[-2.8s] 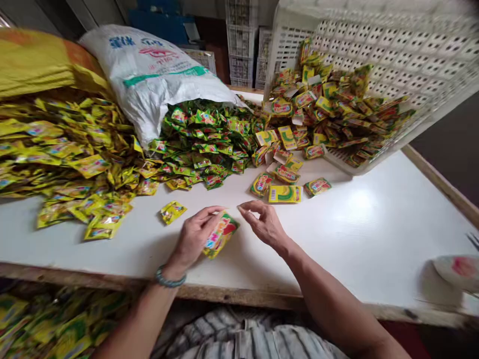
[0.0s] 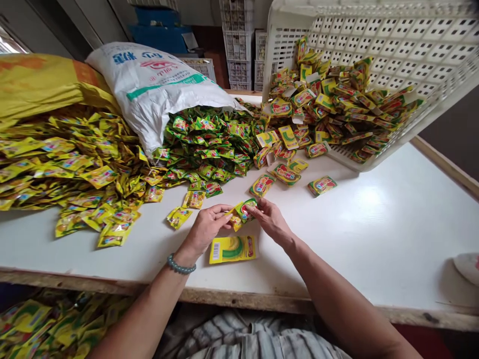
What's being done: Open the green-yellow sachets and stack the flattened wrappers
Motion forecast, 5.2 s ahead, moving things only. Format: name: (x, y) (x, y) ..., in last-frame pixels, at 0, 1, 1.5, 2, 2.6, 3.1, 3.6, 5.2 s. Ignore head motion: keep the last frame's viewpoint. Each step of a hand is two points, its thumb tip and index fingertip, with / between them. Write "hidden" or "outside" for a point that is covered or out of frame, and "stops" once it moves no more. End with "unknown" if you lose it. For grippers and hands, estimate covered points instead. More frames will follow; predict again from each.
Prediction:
yellow-green printed carton: (234, 249) (230, 233) (235, 237) (236, 235) (232, 236) (231, 234) (228, 229) (223, 238)
small green sachet: (246, 209) (252, 202) (252, 213) (248, 211) (246, 211) (239, 212) hidden hidden
small yellow sachet: (235, 220) (245, 208) (245, 213) hidden hidden hidden hidden hidden
left hand: (236, 215)/(235, 209) (239, 226)/(237, 218) (244, 229)/(244, 220) (246, 227)/(245, 219) (242, 227)/(243, 219) (240, 220)/(242, 213) (227, 210)/(222, 201) (229, 220)/(228, 210)
right hand: (244, 206)/(250, 209) (256, 197)/(262, 200) (252, 207)/(257, 209) (246, 205)/(254, 207) (243, 210)/(251, 214) (241, 208)/(243, 215) (237, 213)/(239, 208) (229, 227)/(226, 217)

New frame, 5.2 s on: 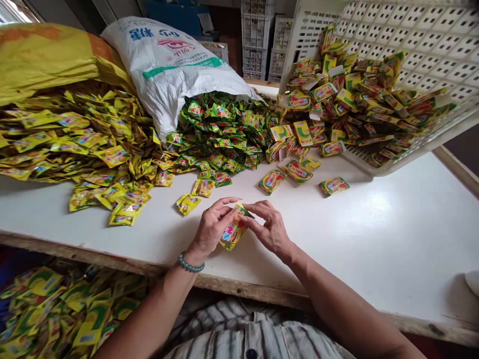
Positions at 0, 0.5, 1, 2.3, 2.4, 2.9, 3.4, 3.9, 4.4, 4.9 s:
yellow-green printed carton: (272, 179) (272, 179) (239, 217) (237, 226) (237, 226) (237, 226) (244, 218) (236, 215) (240, 222) (242, 224)
small yellow sachet: (203, 187) (203, 187) (203, 187) (204, 198) (212, 202) (231, 207) (262, 187) (251, 202) hidden hidden
small green sachet: hidden hidden hidden (222, 187) (224, 194) (244, 203) (273, 186) (262, 198) (258, 199) (253, 203)
right hand: (241, 218)/(237, 207) (258, 192)/(261, 179) (235, 215)/(237, 220) (218, 184)/(233, 184) (222, 190)/(238, 190) (245, 198)/(253, 198) (271, 181)/(272, 189) (258, 195)/(269, 201) (255, 198)/(259, 199) (248, 204)/(256, 205)

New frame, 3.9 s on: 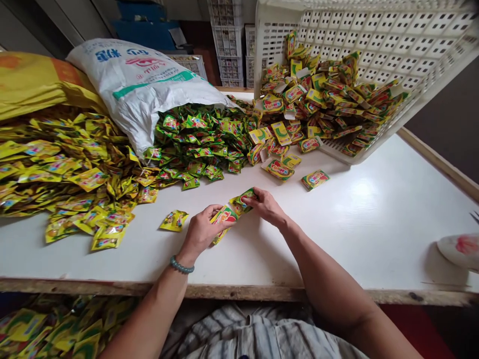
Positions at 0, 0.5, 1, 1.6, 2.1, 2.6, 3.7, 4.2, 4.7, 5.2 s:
yellow-green printed carton: (222, 221) (225, 227) (227, 229) (222, 224) (219, 225) (218, 224) (214, 229) (183, 248) hidden hidden
yellow-green printed carton: (278, 170) (278, 170) (278, 170) (278, 170) (278, 170) (278, 170) (278, 170) (278, 170) (261, 176) (195, 215)
yellow-green printed carton: (290, 162) (290, 162) (290, 162) (290, 162) (290, 162) (290, 162) (290, 162) (290, 162) (280, 168) (216, 198)
small green sachet: (245, 200) (242, 202) (237, 207) hidden hidden hidden hidden hidden hidden hidden
left hand: (234, 222)/(223, 210) (236, 222)/(232, 211) (240, 225)/(237, 210) (235, 215)/(231, 208) (226, 213)/(216, 198) (225, 210)/(216, 203) (218, 210)/(214, 202) (203, 225)/(198, 215) unknown
right hand: (241, 199)/(253, 202) (238, 202)/(243, 202) (232, 208)/(241, 208) (228, 201)/(234, 209) (223, 207)/(226, 210) (225, 210)/(227, 204) (223, 211)/(220, 213) (224, 204)/(221, 207) (261, 186)/(266, 171) (222, 186)/(218, 184)

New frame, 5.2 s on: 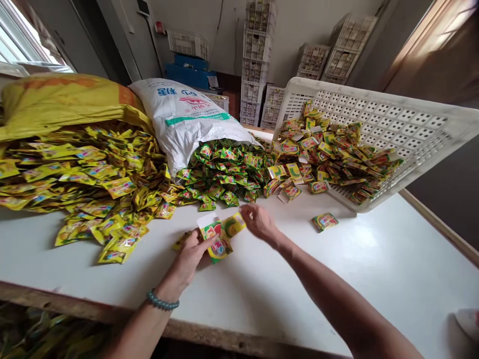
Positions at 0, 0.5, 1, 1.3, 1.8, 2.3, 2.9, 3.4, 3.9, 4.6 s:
yellow-green printed carton: (216, 240) (194, 261) (134, 287) (121, 291) (91, 294) (166, 278) (214, 262) (218, 250) (221, 259) (222, 259)
yellow-green printed carton: (234, 225) (257, 299) stops
small yellow sachet: (182, 242) (182, 242) (182, 242) (182, 242) (182, 247) (220, 230) (230, 237) hidden hidden hidden
small green sachet: hidden (246, 205) (239, 221) (239, 223) (239, 223) (239, 223) (239, 223) (247, 231) (242, 235) (234, 237)
left hand: (223, 234)/(217, 227) (202, 255)/(198, 239) (140, 273)/(146, 265) (130, 273)/(140, 263) (108, 267)/(120, 261) (181, 258)/(184, 251) (229, 246)/(226, 240) (228, 238)/(223, 234) (232, 243)/(230, 238) (235, 245)/(232, 235)
right hand: (243, 215)/(237, 212) (252, 215)/(247, 209) (240, 230)/(236, 227) (175, 272)/(180, 249) (181, 257)/(176, 243) (212, 234)/(214, 232) (236, 236)/(238, 232) (247, 231)/(253, 229) (239, 238)/(248, 243) (238, 238)/(242, 242)

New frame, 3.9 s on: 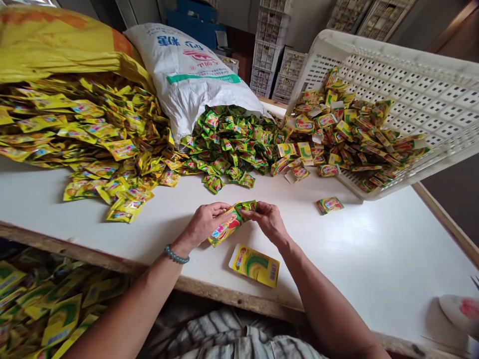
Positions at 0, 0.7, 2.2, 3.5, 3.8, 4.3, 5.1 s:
left hand: (236, 214)/(233, 210) (239, 217)/(236, 207) (239, 213)/(233, 203) (239, 214)/(235, 205) (236, 210)/(234, 204) (226, 211)/(222, 202) (221, 187)/(224, 185)
right hand: (243, 211)/(251, 217) (242, 211)/(245, 215) (235, 212)/(233, 218) (242, 210)/(241, 215) (245, 207)/(242, 219) (234, 208)/(228, 220) (246, 182)/(247, 185)

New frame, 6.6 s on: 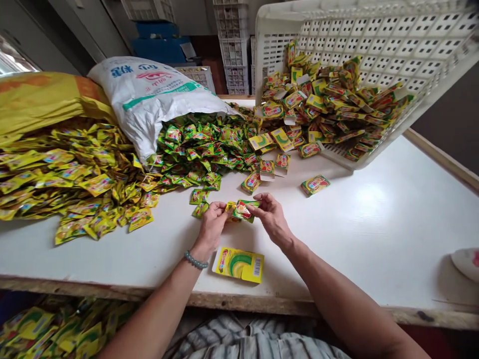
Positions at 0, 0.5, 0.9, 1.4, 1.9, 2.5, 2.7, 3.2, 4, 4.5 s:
yellow-green printed carton: (239, 264) (239, 264) (246, 266) (224, 202) (230, 213) (231, 212) (231, 215) (236, 229) (236, 238) (238, 236)
small green sachet: (246, 209) (244, 209) (261, 203) (261, 207) (254, 210) (262, 203) (258, 207) (255, 206) hidden hidden
small yellow sachet: (231, 210) (231, 214) (248, 206) (248, 208) (243, 210) (249, 205) hidden hidden hidden hidden
left hand: (236, 208)/(226, 206) (240, 214)/(228, 206) (250, 269)/(252, 232) (234, 211)/(221, 192) (237, 223)/(233, 205) (224, 206)/(226, 203) (224, 206)/(228, 203) (245, 224)/(242, 216) (249, 232)/(245, 222) (247, 235)/(244, 222)
right hand: (248, 206)/(256, 199) (239, 210)/(245, 204) (252, 200)/(255, 204) (253, 201)/(257, 205) (249, 209)/(252, 213) (254, 202)/(256, 204) (249, 207)/(252, 208) (250, 207)/(257, 210) (247, 216)/(249, 208) (251, 217)/(248, 202)

